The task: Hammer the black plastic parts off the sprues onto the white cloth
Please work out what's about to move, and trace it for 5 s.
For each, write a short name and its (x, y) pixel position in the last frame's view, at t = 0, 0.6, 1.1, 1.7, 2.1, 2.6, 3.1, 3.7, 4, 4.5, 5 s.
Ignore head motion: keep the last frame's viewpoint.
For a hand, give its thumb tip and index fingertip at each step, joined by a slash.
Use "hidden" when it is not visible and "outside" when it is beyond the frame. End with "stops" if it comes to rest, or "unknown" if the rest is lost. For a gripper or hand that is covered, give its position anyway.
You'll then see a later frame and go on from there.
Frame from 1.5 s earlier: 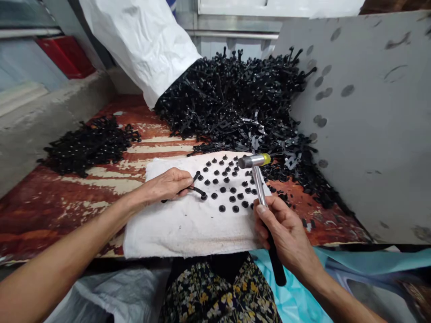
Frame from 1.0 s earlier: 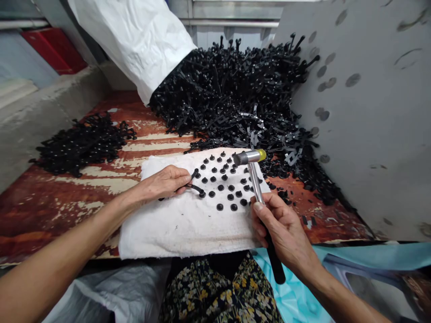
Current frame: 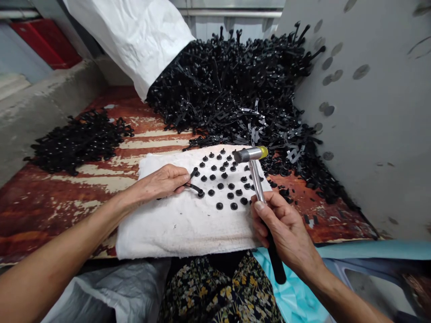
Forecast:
small hammer with yellow tip: (261, 201) (253, 204) (223, 175) (220, 169) (300, 185) (295, 197) (282, 199) (261, 239) (271, 236) (271, 241) (282, 250)
black plastic scissor linkage: (185, 184) (181, 183) (178, 180) (179, 183) (80, 110) hidden hidden hidden hidden hidden hidden
black plastic scissor linkage: hidden hidden hidden hidden hidden (199, 138) (235, 206) (214, 252) (221, 244) (211, 223) (211, 220)
left hand: (194, 179)/(183, 189) (194, 181)/(177, 184) (192, 180)/(175, 183) (194, 181)/(176, 185) (126, 120)/(98, 137) (197, 141)/(193, 137) (226, 198)/(217, 194) (221, 236)/(210, 236) (222, 237)/(218, 247) (227, 216)/(211, 224) (224, 214)/(209, 220)
right hand: (254, 200)/(253, 205) (249, 201)/(241, 190) (238, 190)/(217, 169) (239, 185)/(214, 161) (295, 180)/(291, 169) (291, 189)/(285, 185) (263, 203)/(261, 204) (237, 238)/(244, 248) (244, 233)/(253, 245) (250, 237)/(249, 237) (265, 245)/(262, 243)

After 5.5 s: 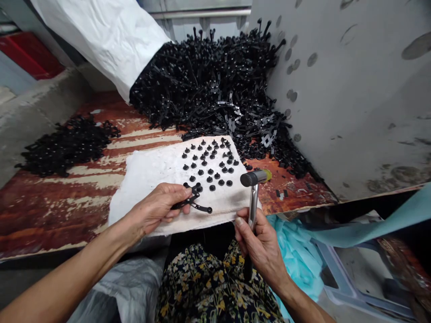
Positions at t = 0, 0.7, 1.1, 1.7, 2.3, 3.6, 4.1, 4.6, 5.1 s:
small hammer with yellow tip: (252, 219) (253, 216) (238, 198) (236, 192) (224, 199) (225, 184) (254, 192) stops
black plastic scissor linkage: (189, 199) (188, 199) (186, 199) (186, 200) (186, 203) (205, 207) (197, 197) (200, 194) (200, 194)
left hand: (200, 193)/(187, 201) (198, 191)/(187, 202) (192, 191)/(183, 202) (193, 193)/(184, 203) (197, 193)/(185, 205) (220, 201)/(207, 199) (205, 192)/(195, 190) (204, 190)/(198, 185) (204, 190)/(198, 184)
right hand: (237, 216)/(237, 217) (248, 216)/(237, 206) (246, 213)/(228, 187) (248, 212)/(228, 188) (241, 213)/(219, 191) (219, 188)/(218, 190) (245, 194)/(242, 192) stops

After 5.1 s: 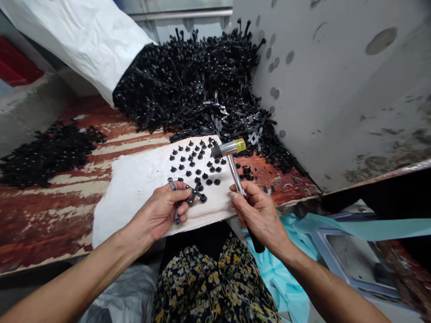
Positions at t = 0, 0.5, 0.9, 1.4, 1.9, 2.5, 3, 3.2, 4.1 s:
small hammer with yellow tip: (240, 189) (235, 194) (239, 196) (227, 193) (239, 194) (241, 194) (239, 195) (239, 195) (230, 193)
black plastic scissor linkage: (187, 196) (186, 196) (187, 197) (184, 194) (185, 197) (173, 205) (170, 200) (170, 201) (167, 199)
left hand: (191, 191)/(184, 186) (191, 190)/(184, 188) (193, 190)/(187, 188) (193, 190)/(186, 188) (194, 191)/(185, 190) (183, 187)/(170, 194) (181, 184)/(173, 195) (180, 184)/(173, 197) (174, 184)/(164, 197)
right hand: (232, 193)/(229, 191) (235, 198)/(225, 182) (245, 206)/(226, 183) (246, 208)/(223, 186) (250, 210)/(229, 184) (243, 199)/(233, 180) (241, 201)/(232, 183) (241, 200)/(231, 183) (234, 200)/(219, 180)

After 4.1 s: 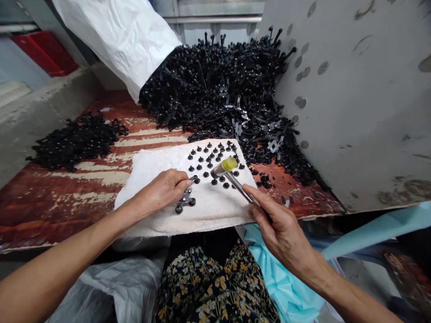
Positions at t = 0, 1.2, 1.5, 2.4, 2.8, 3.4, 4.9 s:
small hammer with yellow tip: (250, 199) (235, 186) (242, 200) (255, 199) (255, 200) (255, 200) (273, 186)
black plastic scissor linkage: (185, 196) (193, 215) (209, 214) (206, 193) (206, 193) (206, 192) (202, 193)
left hand: (193, 182)/(182, 194) (203, 200)/(195, 213) (206, 200)/(202, 199) (215, 186)/(202, 203) (215, 185)/(201, 202) (215, 184)/(201, 202) (213, 187)/(198, 196)
right hand: (253, 207)/(240, 184) (225, 200)/(220, 190) (229, 203)/(231, 207) (248, 201)/(244, 205) (248, 201)/(244, 205) (248, 201)/(243, 204) (269, 202)/(256, 174)

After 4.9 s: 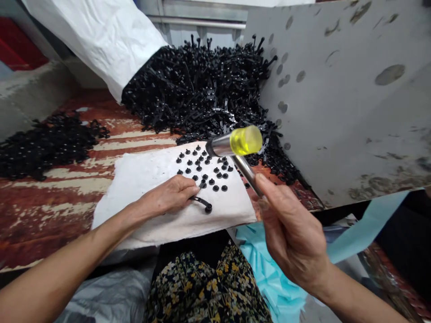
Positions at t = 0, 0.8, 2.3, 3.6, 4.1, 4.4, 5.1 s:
small hammer with yellow tip: (259, 188) (276, 190) (253, 194) (265, 211) (262, 211) (260, 208) (269, 195)
black plastic scissor linkage: (191, 197) (51, 105) hidden hidden hidden hidden hidden
black plastic scissor linkage: hidden hidden (203, 182) (206, 199) stops
left hand: (203, 190)/(187, 201) (86, 117)/(73, 128) (194, 181)/(185, 161) (208, 186)/(209, 197) (209, 186)/(209, 198) (212, 188)/(207, 199) (212, 189)/(205, 200)
right hand: (256, 204)/(243, 177) (269, 180)/(266, 180) (245, 190)/(241, 196) (255, 208)/(252, 211) (253, 209)/(251, 211) (259, 211)/(250, 196) (270, 213)/(262, 184)

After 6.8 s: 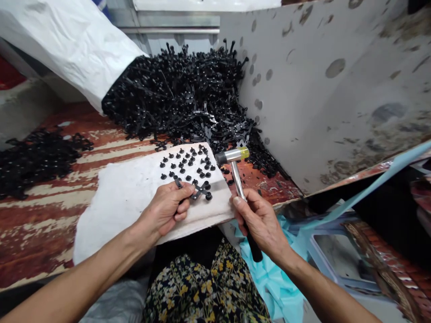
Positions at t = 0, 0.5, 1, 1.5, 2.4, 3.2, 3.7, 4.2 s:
small hammer with yellow tip: (242, 197) (244, 199) (241, 200) (235, 192) (253, 194) (237, 201) (237, 201) (238, 195)
black plastic scissor linkage: (194, 190) (196, 189) (195, 188) (195, 190) (187, 203) (187, 200) (185, 202) (181, 196)
left hand: (195, 188)/(191, 188) (195, 188)/(193, 190) (195, 186)/(192, 187) (196, 189)/(193, 188) (192, 191)/(190, 195) (195, 185)/(187, 199) (192, 188)/(183, 202) (190, 182)/(180, 196)
right hand: (233, 196)/(234, 205) (237, 198)/(236, 207) (240, 202)/(232, 202) (249, 205)/(230, 185) (253, 198)/(243, 179) (240, 204)/(231, 190) (239, 206)/(229, 190) (240, 200)/(228, 184)

